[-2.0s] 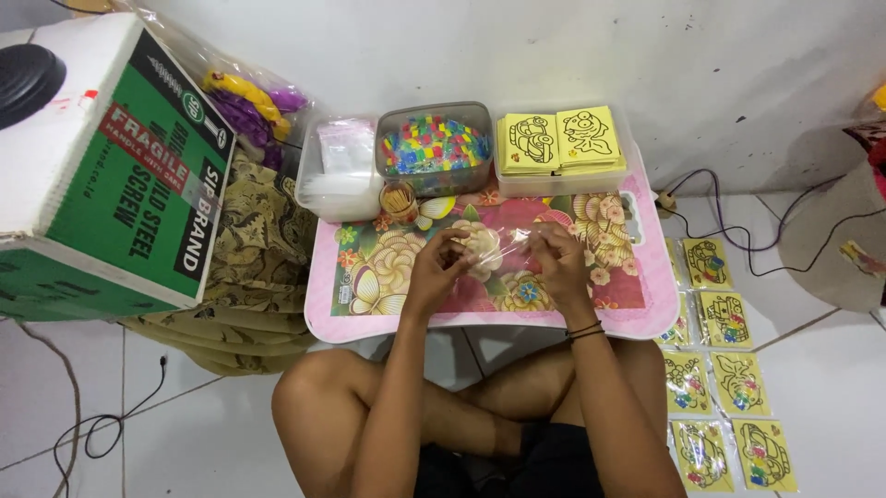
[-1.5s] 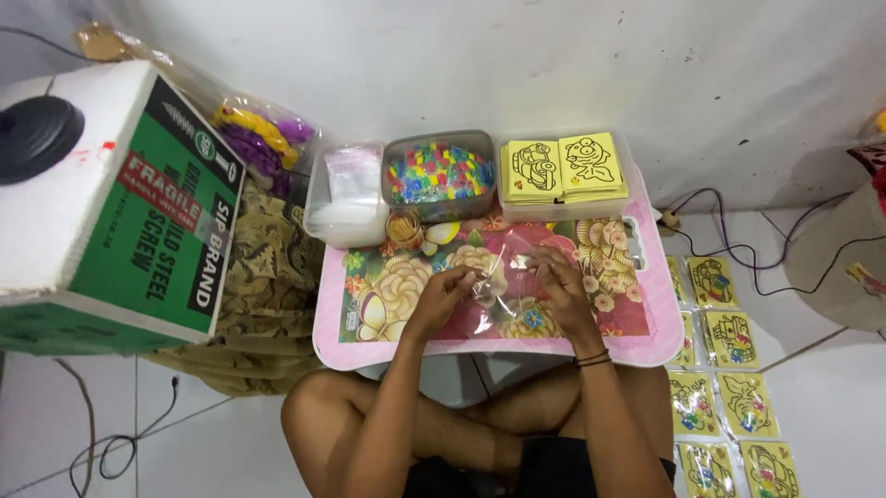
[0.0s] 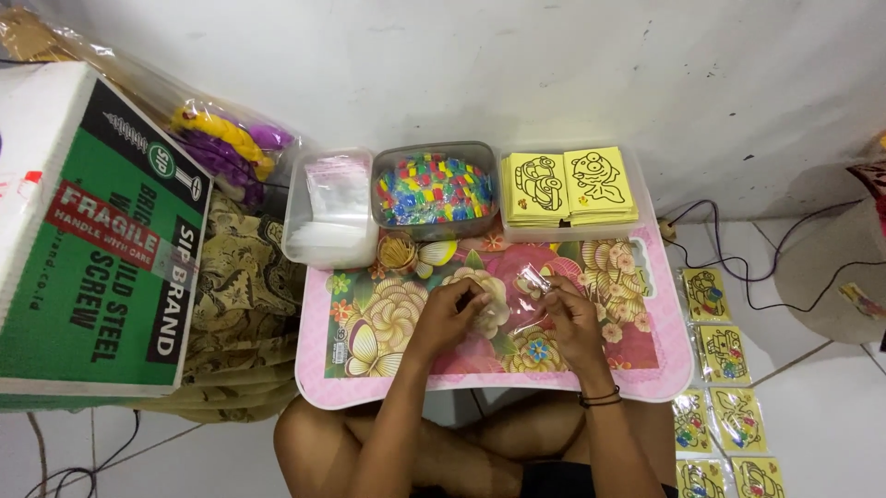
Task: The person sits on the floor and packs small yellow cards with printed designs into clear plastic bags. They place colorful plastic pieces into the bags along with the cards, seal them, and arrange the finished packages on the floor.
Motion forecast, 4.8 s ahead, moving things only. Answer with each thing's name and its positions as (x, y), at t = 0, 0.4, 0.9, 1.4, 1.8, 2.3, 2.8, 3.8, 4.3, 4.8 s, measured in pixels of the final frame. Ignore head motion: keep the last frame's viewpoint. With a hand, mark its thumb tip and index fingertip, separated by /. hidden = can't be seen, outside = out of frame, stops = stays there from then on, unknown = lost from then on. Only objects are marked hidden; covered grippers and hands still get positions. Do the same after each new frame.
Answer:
clear plastic bag: (515, 300) (512, 285) (514, 282) stops
yellow card with car drawing: (537, 184) (537, 184) (537, 184) (537, 184) (537, 184) (537, 184) (537, 184) (537, 184) (530, 181) (554, 172)
right hand: (549, 294)/(534, 318) (558, 291)/(535, 311) (586, 257)/(587, 253) (546, 219)/(550, 192) (544, 213)/(543, 200) (540, 214)/(536, 196) (541, 219)/(531, 194) (534, 219)/(529, 191) (539, 217)/(532, 203) (580, 191)/(558, 179)

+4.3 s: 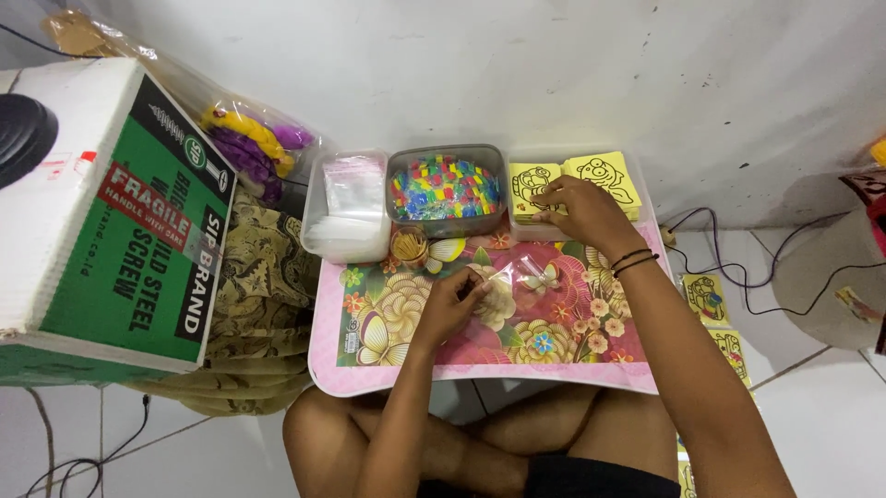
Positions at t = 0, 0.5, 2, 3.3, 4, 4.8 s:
clear plastic bag: (515, 275) (518, 275) (522, 295) (532, 295) stops
yellow card with car drawing: (534, 187) (556, 178) (576, 274) (566, 277) (558, 285) (567, 275)
right hand: (543, 219)/(536, 206) (583, 195)/(562, 183) (595, 290)/(628, 268) (588, 283)/(616, 263) (582, 286)/(597, 265) (594, 281)/(614, 271)

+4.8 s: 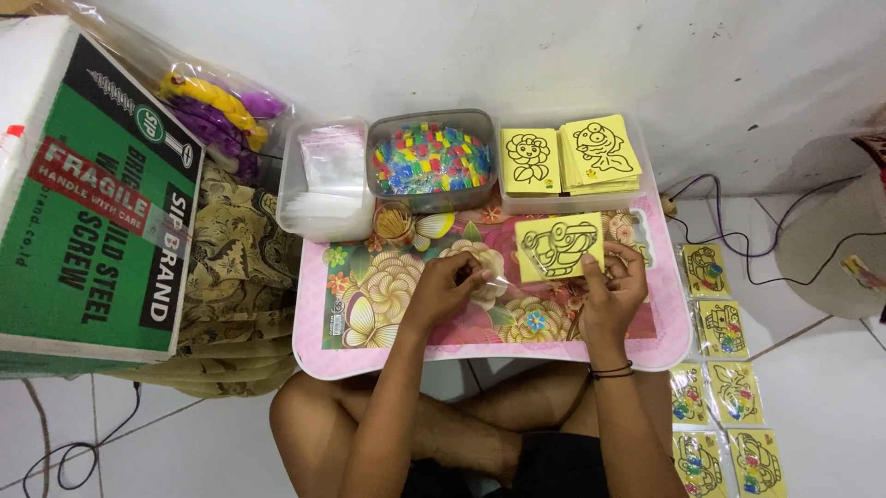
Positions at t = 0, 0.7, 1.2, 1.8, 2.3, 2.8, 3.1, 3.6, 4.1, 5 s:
clear plastic bag: (523, 268) (523, 270) (522, 272) (523, 268) (521, 280) (515, 281) (514, 284) (526, 256) (522, 257) (505, 267)
yellow card with car drawing: (559, 248) (553, 251) (545, 261) (553, 257) (524, 276) (503, 282) (500, 287) (519, 254) (497, 257) (480, 271)
left hand: (488, 277)/(477, 281) (488, 274)/(478, 283) (488, 274)/(480, 284) (488, 277)/(474, 281) (489, 284)/(484, 282) (488, 279)/(483, 273) (489, 280)/(484, 274) (486, 276)/(480, 275) (480, 265)/(475, 276) (451, 276)/(456, 288)
right hand: (589, 253)/(610, 242) (572, 257)/(605, 238) (568, 263)/(586, 237) (577, 258)/(596, 239) (554, 266)/(558, 249) (547, 279)/(532, 263) (523, 287)/(524, 263) (557, 262)/(565, 244) (547, 268)/(539, 261) (561, 260)/(557, 274)

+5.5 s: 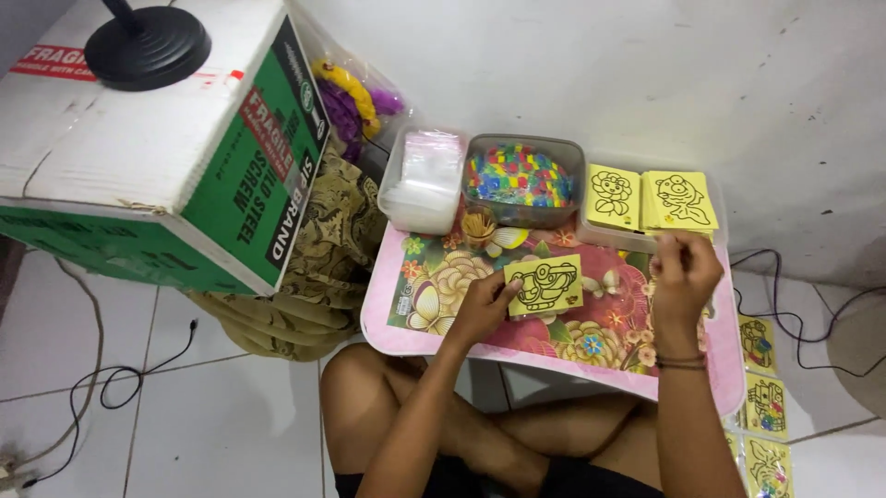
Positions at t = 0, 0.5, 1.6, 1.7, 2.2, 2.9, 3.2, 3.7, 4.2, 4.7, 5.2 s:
thin wooden stick: hidden hidden (496, 221) (523, 223) (626, 273) (628, 278) (613, 281) (547, 275) hidden hidden hidden
right hand: (663, 231)/(661, 240) (497, 238)/(485, 222) (510, 224)/(503, 219) (540, 225)/(537, 218) (639, 281)/(642, 272) (644, 279)/(647, 274) (628, 282)/(629, 276) (560, 286)/(561, 276) (552, 289)/(558, 280) (551, 294)/(553, 289) (551, 298)/(551, 294)

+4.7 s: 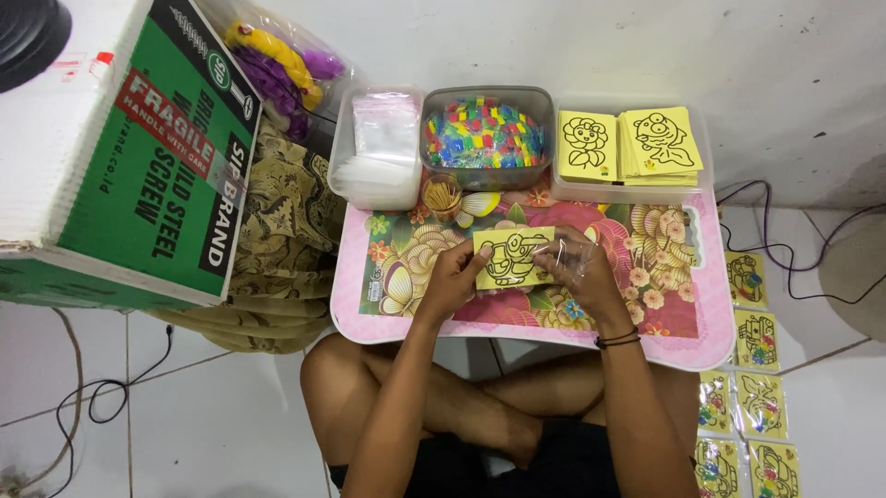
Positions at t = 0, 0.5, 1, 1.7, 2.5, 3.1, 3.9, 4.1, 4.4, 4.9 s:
clear plastic bag: (532, 257) (530, 259) (525, 261) (520, 265) (522, 252) (518, 242) (522, 250) stops
yellow card with car drawing: (515, 257) (513, 259) (503, 261) (500, 266) (501, 251) (497, 244) (504, 251) stops
small packet of colorful pieces: hidden hidden hidden hidden hidden hidden hidden hidden (524, 155) (586, 249)
left hand: (486, 249)/(496, 260) (481, 251)/(492, 258) (468, 245)/(484, 245) (470, 244)/(476, 251) (485, 259)/(485, 231) (479, 254)/(476, 226) (484, 260)/(485, 228) (483, 261)/(484, 226) (485, 261)/(486, 231) (481, 258)/(479, 226)
right hand: (533, 263)/(535, 257) (533, 268)/(534, 263) (537, 262)/(537, 254) (537, 267)/(535, 258) (548, 264)/(523, 264) (594, 226)/(576, 228) (479, 146)/(478, 138) (484, 143)/(481, 139) (534, 158)/(531, 137) (601, 260)/(597, 248)

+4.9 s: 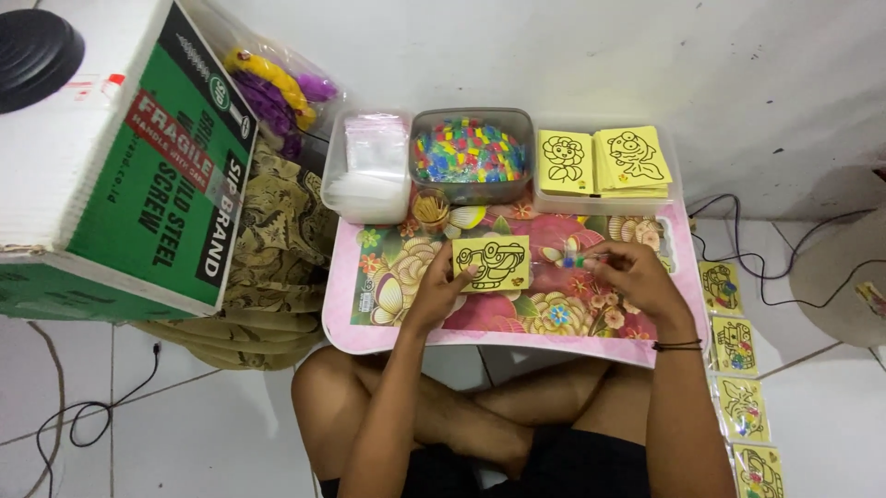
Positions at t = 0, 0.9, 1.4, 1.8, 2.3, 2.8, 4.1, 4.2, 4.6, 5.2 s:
clear plastic bag: (512, 263) (513, 265) (513, 279) (515, 278) (492, 237) (509, 250) (497, 240) (498, 239) (503, 245) (501, 246)
yellow card with car drawing: (491, 263) (492, 268) (494, 279) (497, 278) (478, 248) (506, 267) (501, 254) stops
small packet of colorful pieces: (572, 259) (510, 264) (492, 269) (489, 271) (473, 240) (502, 286) (506, 267) (508, 267) (504, 274) (506, 276)
left hand: (472, 269)/(469, 239) (476, 273)/(475, 241) (482, 279)/(477, 260) (483, 279)/(483, 263) (450, 244)/(460, 240) (478, 263)/(477, 292) (481, 272)/(478, 262) (478, 271)/(480, 262) (475, 267)/(480, 262) (478, 271)/(482, 270)
right hand: (586, 269)/(582, 258) (519, 274)/(527, 256) (508, 281)/(517, 272) (507, 282)/(514, 274) (549, 265)/(522, 255) (538, 245)/(536, 247) (525, 262)/(532, 251) (524, 265)/(531, 251) (530, 266)/(534, 262) (525, 273)/(533, 269)

